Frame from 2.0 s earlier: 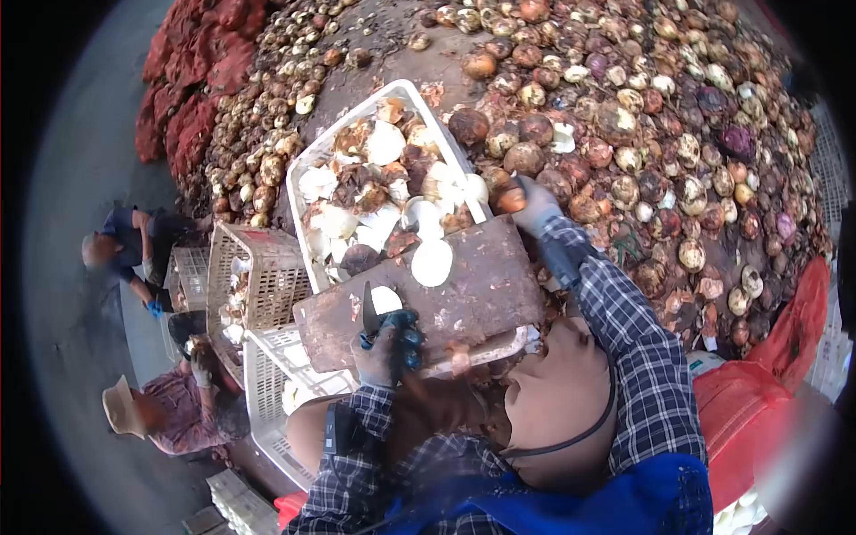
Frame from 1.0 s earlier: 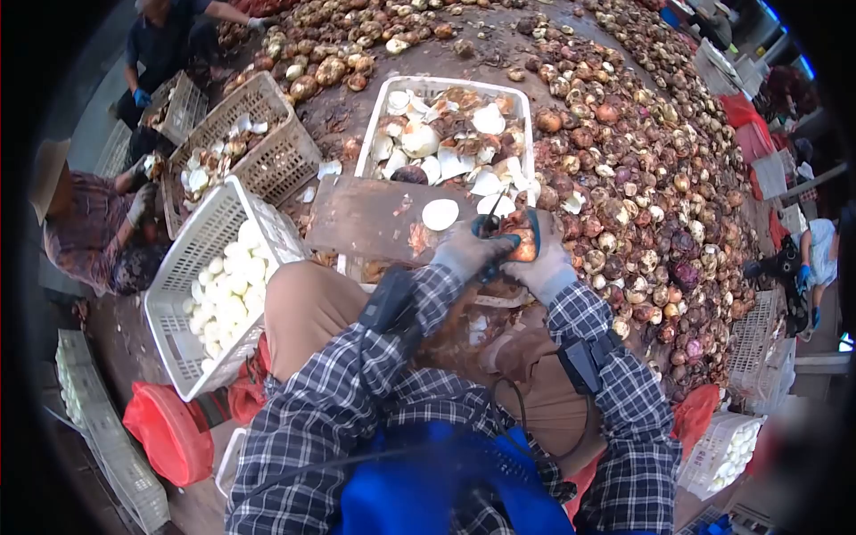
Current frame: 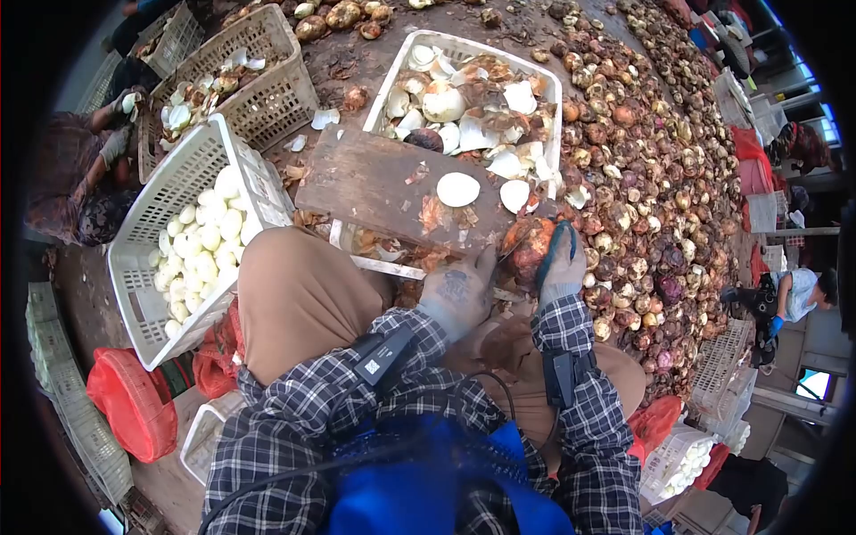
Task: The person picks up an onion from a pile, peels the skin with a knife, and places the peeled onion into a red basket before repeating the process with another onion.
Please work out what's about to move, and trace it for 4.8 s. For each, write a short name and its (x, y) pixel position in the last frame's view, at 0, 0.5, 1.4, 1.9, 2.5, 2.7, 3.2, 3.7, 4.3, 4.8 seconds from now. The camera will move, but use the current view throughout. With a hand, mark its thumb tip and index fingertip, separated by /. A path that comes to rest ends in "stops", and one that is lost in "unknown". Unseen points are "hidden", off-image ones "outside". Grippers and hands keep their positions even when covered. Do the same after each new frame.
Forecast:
large onion: (532, 249) (519, 250) (543, 232) (522, 244) (520, 243) (518, 241) (519, 237) (524, 233) (530, 222) (534, 226)
knife with wooden handle: (500, 257) (491, 246) (455, 251) (495, 255) (496, 252) (496, 248) (496, 244) (499, 238) (504, 228) (498, 222)
left hand: (485, 291)/(487, 249) (478, 278)/(474, 248) (472, 241)/(476, 234) (487, 290)/(481, 248) (488, 298)/(477, 266) (484, 286)/(476, 261) (478, 292)/(474, 253) (489, 272)/(482, 249) (498, 266)/(490, 245) (493, 242)/(484, 235)
right hand: (563, 229)/(561, 222) (554, 233)/(553, 225) (541, 220)/(557, 222) (552, 229)/(553, 221) (551, 227)/(554, 221) (547, 226)/(553, 217) (544, 220)/(552, 211) (545, 212)/(549, 207) (553, 195)/(550, 200) (556, 199)/(556, 196)

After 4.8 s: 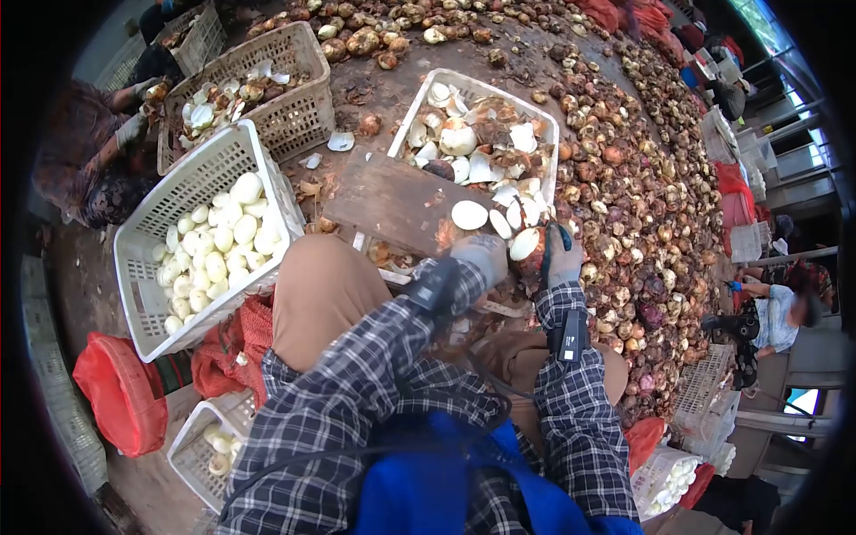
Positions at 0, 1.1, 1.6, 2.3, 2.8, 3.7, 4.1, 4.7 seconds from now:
large onion: (531, 250) (523, 253) (541, 265) (537, 261) (534, 259) (533, 258) (537, 252) (535, 247)
knife with wooden handle: (503, 245) (500, 219) (521, 269) (516, 261) (513, 260) (511, 256) (515, 244) (514, 246)
left hand: (498, 261)/(489, 255) (504, 235)/(485, 222) (519, 317)/(515, 270) (508, 298)/(501, 270) (506, 295)/(499, 268) (505, 292)/(496, 270) (509, 283)/(500, 258) (514, 286)/(500, 265)
right hand: (552, 227)/(551, 225) (514, 261)/(537, 224) (574, 262)/(564, 246) (565, 254)/(561, 240) (560, 253)/(560, 237) (553, 252)/(558, 235) (556, 242)/(557, 230) (558, 231)/(553, 227)

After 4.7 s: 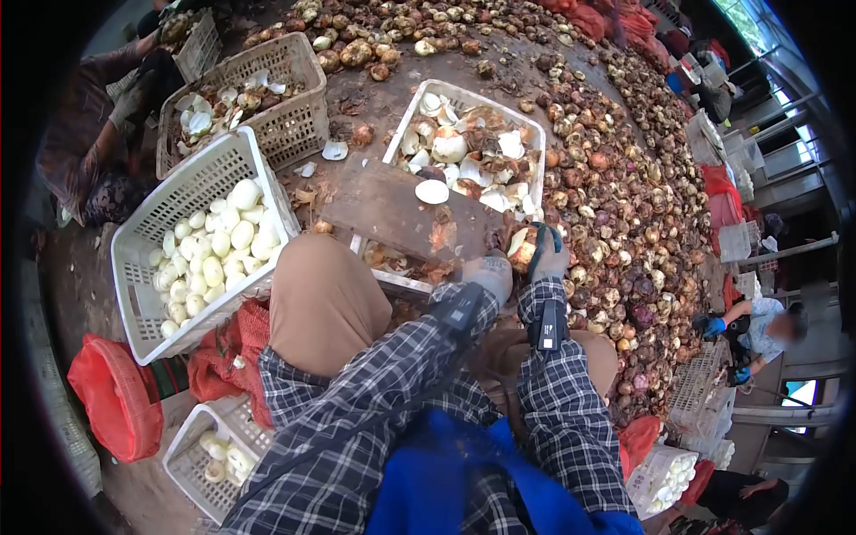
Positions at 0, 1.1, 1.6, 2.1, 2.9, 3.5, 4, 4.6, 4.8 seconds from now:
large onion: (524, 247) (512, 270) (515, 265) (534, 248) (553, 251) (598, 228) (592, 240) (610, 234) (607, 237)
knife with wooden handle: (504, 246) (488, 260) (486, 264) (489, 257) (491, 254) (569, 175) (541, 158) (563, 229) (559, 234)
left hand: (505, 285)/(491, 265) (487, 274)/(479, 265) (489, 273)/(478, 262) (489, 270)/(478, 259) (495, 268)/(480, 260) (577, 214)/(581, 170) (550, 203)/(555, 183) (549, 246)/(562, 223) (545, 251)/(557, 228)
right hand: (546, 231)/(541, 228) (549, 246)/(555, 242) (500, 292)/(550, 254) (518, 257)/(550, 240) (560, 250)/(562, 238) (603, 254)/(597, 203) (624, 257)/(589, 217) (628, 263)/(611, 205) (613, 270)/(611, 208)

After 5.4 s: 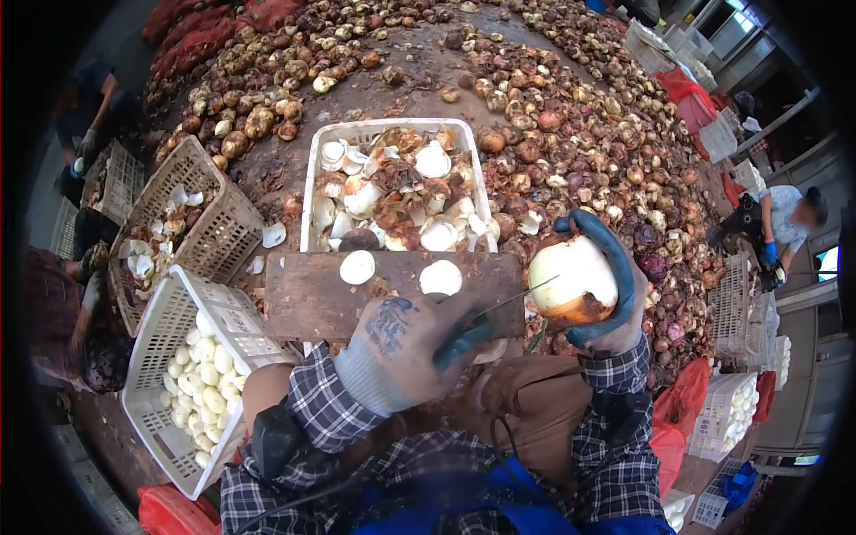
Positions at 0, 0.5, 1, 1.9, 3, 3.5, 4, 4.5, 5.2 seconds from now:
large onion: (572, 282) (583, 271) (568, 277) (557, 280) (551, 275) (547, 286) (553, 277) (561, 278) (576, 269)
knife with wooden handle: (479, 314) (494, 311) (488, 316) (491, 319) (486, 315) (455, 281) (482, 313) stops
left hand: (468, 344)/(473, 318) (475, 352)/(478, 304) (459, 325)/(469, 278) (458, 329)/(473, 280) (457, 327)/(472, 276) (438, 314)/(441, 251) (451, 322)/(466, 276) (453, 348)/(466, 292) (450, 349)/(465, 295)
right hand: (569, 347)/(584, 220) (652, 299)/(584, 224) (634, 277)/(555, 233) (612, 275)/(543, 234) (606, 278)/(541, 242) (601, 305)/(556, 264) (597, 282)/(544, 240) (604, 270)/(554, 231) (612, 307)/(582, 266)

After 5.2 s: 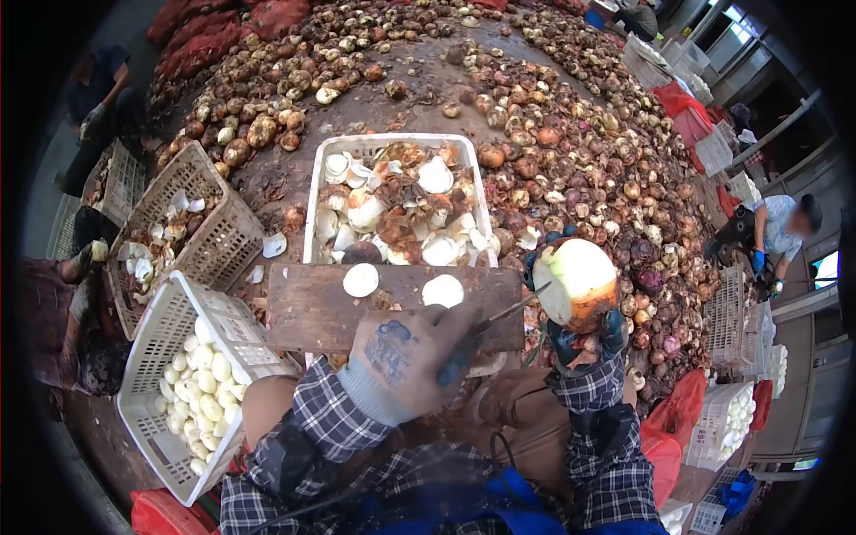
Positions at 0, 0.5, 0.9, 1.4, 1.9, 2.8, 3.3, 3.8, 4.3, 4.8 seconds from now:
large onion: (575, 284) (565, 286) (554, 294) (546, 297) (533, 296) (491, 306) (499, 301) (536, 304) (507, 281) (552, 289)
knife with wooden handle: (484, 325) (483, 325) (481, 321) (473, 313) (449, 291) (423, 255) (426, 262) (431, 265) (417, 266) (434, 259)
left hand: (456, 361)/(471, 308) (457, 350)/(465, 299) (443, 329)/(463, 286) (443, 329)/(467, 271) (444, 329)/(453, 276) (448, 267)/(451, 247) (468, 281)/(443, 242) (449, 263)/(462, 258) (454, 273)/(447, 259) (463, 281)/(448, 219)
right hand: (610, 320)/(581, 281) (599, 305)/(561, 265) (595, 299)/(547, 255) (566, 344)/(554, 255) (541, 347)/(544, 246) (499, 359)/(513, 250) (518, 330)/(503, 258) (587, 325)/(529, 247) (495, 328)/(536, 238) (570, 321)/(550, 244)

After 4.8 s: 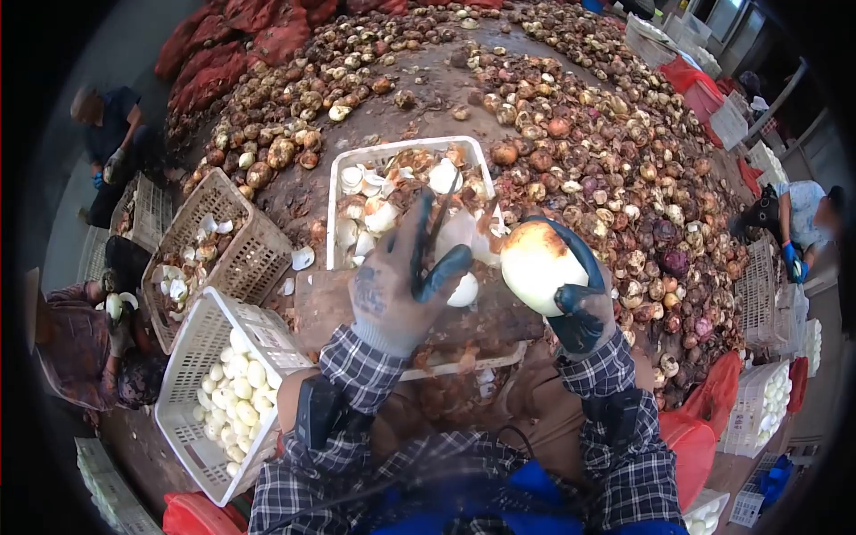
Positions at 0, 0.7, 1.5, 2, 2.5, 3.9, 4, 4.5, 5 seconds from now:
large onion: (543, 267) (534, 270) (507, 294) (503, 302) (487, 256) (714, 343) (728, 396) hidden hidden
knife with wooden handle: (428, 249) (442, 262) (444, 268) (449, 267) (419, 267) (369, 246) (376, 255) (412, 285) (411, 276)
left hand: (457, 268)/(437, 211) (443, 290)/(446, 242) (461, 273)/(447, 257) (443, 263)/(467, 256) (433, 238)/(454, 226) (392, 213)/(402, 205) (398, 224)/(413, 218) (429, 267)/(435, 275) (424, 273)/(423, 274)
right hand: (560, 296)/(542, 225) (551, 297)/(540, 230) (520, 322)/(515, 247) (507, 341)/(502, 237) (502, 273)/(522, 232) (749, 365)/(730, 320) (747, 411)/(743, 385) (688, 397)/(706, 391) (520, 300)/(528, 271)

